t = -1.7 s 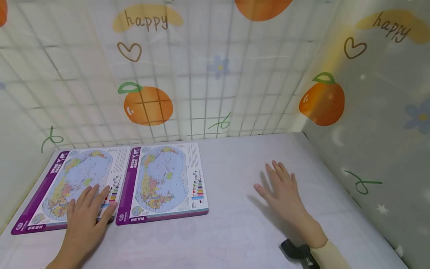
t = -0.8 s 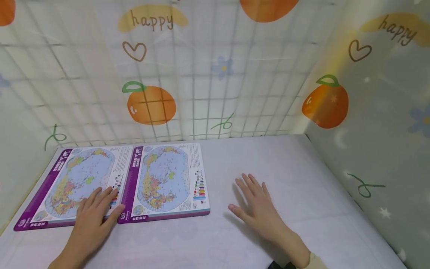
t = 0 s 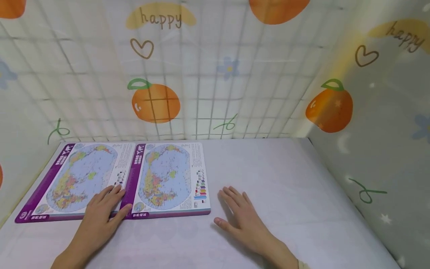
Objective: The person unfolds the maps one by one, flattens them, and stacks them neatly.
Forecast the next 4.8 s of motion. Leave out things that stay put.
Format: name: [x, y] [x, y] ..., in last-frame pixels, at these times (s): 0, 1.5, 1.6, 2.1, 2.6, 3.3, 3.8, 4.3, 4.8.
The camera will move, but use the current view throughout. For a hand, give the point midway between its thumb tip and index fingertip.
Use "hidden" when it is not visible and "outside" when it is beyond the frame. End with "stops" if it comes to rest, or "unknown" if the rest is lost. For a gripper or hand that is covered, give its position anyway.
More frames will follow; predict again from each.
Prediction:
purple-edged folding world map: [168, 179] [168, 179] [168, 179] [168, 178] [167, 178] [175, 173] [182, 170] [189, 170] [194, 169]
right hand: [231, 202] [218, 199] [218, 199] [220, 194] [221, 196] [227, 196] [236, 195] [244, 194] [256, 193]

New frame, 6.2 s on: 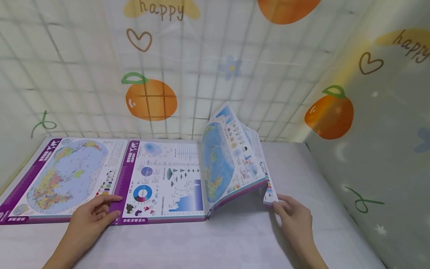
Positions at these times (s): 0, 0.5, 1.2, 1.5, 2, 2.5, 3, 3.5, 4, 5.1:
purple-edged folding world map: [218, 168] [222, 166] [225, 166] [227, 166] [230, 168] [233, 170] [233, 172] [234, 175] [234, 177] [229, 178]
right hand: [285, 195] [291, 194] [301, 193] [305, 192] [316, 192] [329, 194] [340, 197] [350, 199] [356, 199] [354, 200]

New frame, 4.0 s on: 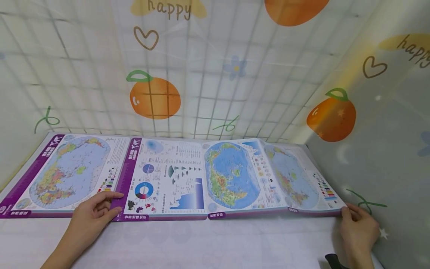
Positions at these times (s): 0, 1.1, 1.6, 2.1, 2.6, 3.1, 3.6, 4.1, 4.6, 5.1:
left hand: [141, 198] [133, 197] [130, 195] [126, 194] [119, 191] [107, 187] [98, 185] [84, 184] [77, 185] [64, 186]
right hand: [357, 202] [355, 202] [355, 201] [339, 195] [307, 187] [275, 182] [235, 176] [218, 179] [190, 183] [168, 188]

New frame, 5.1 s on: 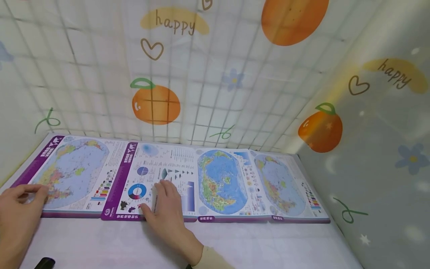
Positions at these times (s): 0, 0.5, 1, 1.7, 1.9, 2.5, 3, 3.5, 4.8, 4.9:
purple-edged folding world map: [64, 174] [64, 174] [64, 174] [71, 176] [72, 176] [73, 173] [64, 172] [69, 175] [109, 169] [112, 169]
left hand: [62, 186] [55, 187] [54, 187] [57, 187] [59, 186] [58, 185] [42, 183] [45, 184] [89, 185] [88, 183]
right hand: [165, 191] [144, 198] [126, 204] unknown

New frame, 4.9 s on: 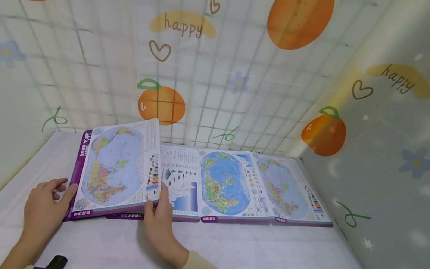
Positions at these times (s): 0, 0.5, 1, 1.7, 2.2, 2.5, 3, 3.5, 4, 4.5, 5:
purple-edged folding world map: [117, 168] [128, 178] [142, 182] [154, 181] [158, 182] [158, 181] [158, 179] [164, 175] [179, 172] [190, 172] [198, 171]
left hand: [93, 182] [108, 187] [122, 191] [130, 189] [136, 190] stops
right hand: [167, 186] [185, 189] [195, 198] [205, 202] [209, 203] [208, 204] [210, 203] [216, 200] [231, 200] [245, 200] [257, 200]

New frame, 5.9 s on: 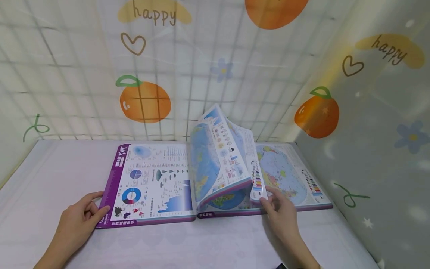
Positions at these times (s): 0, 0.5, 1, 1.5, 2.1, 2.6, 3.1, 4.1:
purple-edged folding world map: [210, 161] [217, 161] [220, 163] [220, 164] [222, 167] [223, 168] [223, 170] [223, 175]
right hand: [275, 190] [285, 189] [293, 189] [302, 189] [313, 190] [321, 191] [330, 191] [339, 194]

